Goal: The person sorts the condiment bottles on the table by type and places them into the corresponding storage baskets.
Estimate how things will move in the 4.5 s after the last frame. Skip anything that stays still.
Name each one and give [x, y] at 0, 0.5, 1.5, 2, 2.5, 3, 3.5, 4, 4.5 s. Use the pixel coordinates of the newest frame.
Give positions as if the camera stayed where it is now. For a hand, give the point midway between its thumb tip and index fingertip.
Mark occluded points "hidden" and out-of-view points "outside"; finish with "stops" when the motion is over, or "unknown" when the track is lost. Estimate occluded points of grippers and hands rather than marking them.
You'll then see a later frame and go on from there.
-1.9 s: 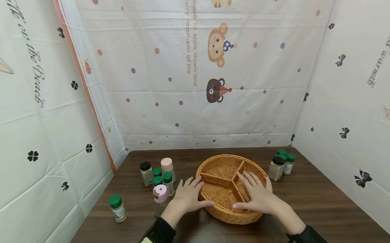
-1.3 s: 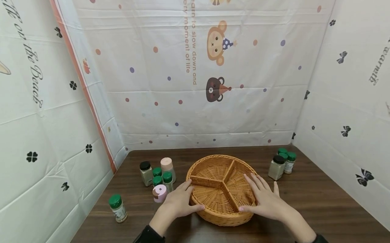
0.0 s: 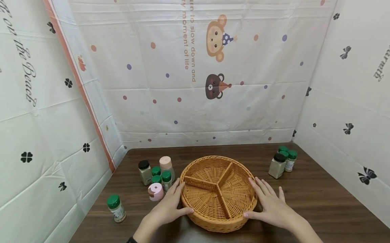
left hand: [190, 197] [183, 189] [186, 195] [187, 202] [180, 179] [189, 193] [190, 196] [191, 199] [193, 201]
right hand: [248, 197] [249, 197] [246, 196] [248, 196] [248, 196] [248, 195] [246, 194] [237, 190] [211, 181]

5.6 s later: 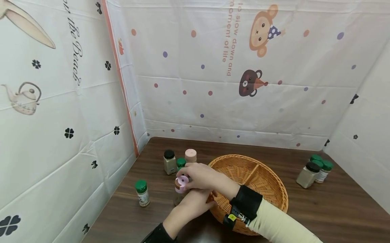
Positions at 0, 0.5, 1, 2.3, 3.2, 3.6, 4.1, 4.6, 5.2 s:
bottle with lilac lid and brown contents: [180, 191] [181, 185] [191, 170] [222, 169] [220, 173] [220, 173] [219, 179] stops
right hand: [180, 185] [182, 177] [196, 160] [226, 160] [222, 164] [222, 165] [219, 171] [219, 173] [221, 173]

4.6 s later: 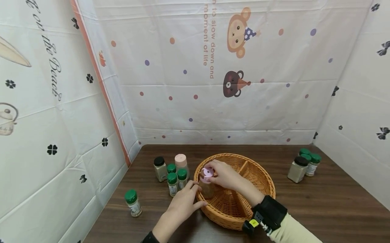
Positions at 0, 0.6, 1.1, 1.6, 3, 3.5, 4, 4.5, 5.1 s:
right hand: [207, 175] [209, 176] [209, 176] [206, 173] [183, 160] [180, 159] [182, 164] [183, 162] [188, 156]

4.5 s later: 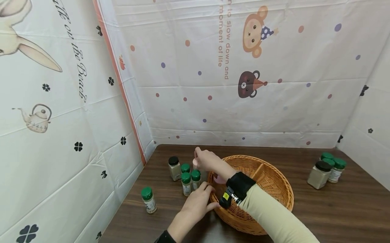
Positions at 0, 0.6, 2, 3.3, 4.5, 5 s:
bottle with peach-pink lid: [199, 168] [202, 166] [240, 161] [229, 195] stops
right hand: [196, 162] [201, 156] [245, 153] [228, 191] [225, 189] [225, 185]

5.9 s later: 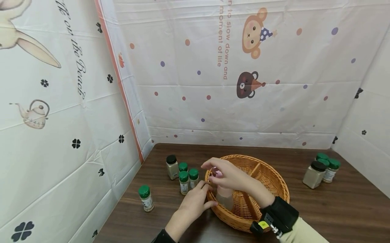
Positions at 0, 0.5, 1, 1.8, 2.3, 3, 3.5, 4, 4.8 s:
small green-capped spice jar: [194, 179] [194, 179] [195, 179] [198, 179] [199, 172] [209, 159] [220, 159] [223, 162] [222, 164]
right hand: [206, 174] [196, 173] [196, 176] [196, 179] [198, 167] [210, 155] [221, 154] [223, 158] [222, 162]

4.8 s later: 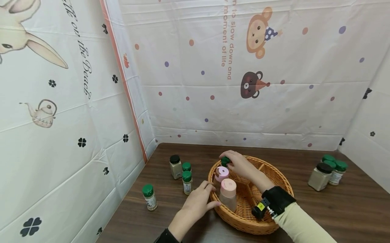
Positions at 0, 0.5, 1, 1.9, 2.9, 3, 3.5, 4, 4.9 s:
small green-capped spice jar: [188, 183] [188, 183] [188, 183] [188, 183] [186, 184] [187, 184] [190, 183] [196, 169] [227, 144]
right hand: [225, 163] [223, 159] [220, 154] [197, 151] [185, 181] [187, 183] [189, 180] [195, 163] [230, 140]

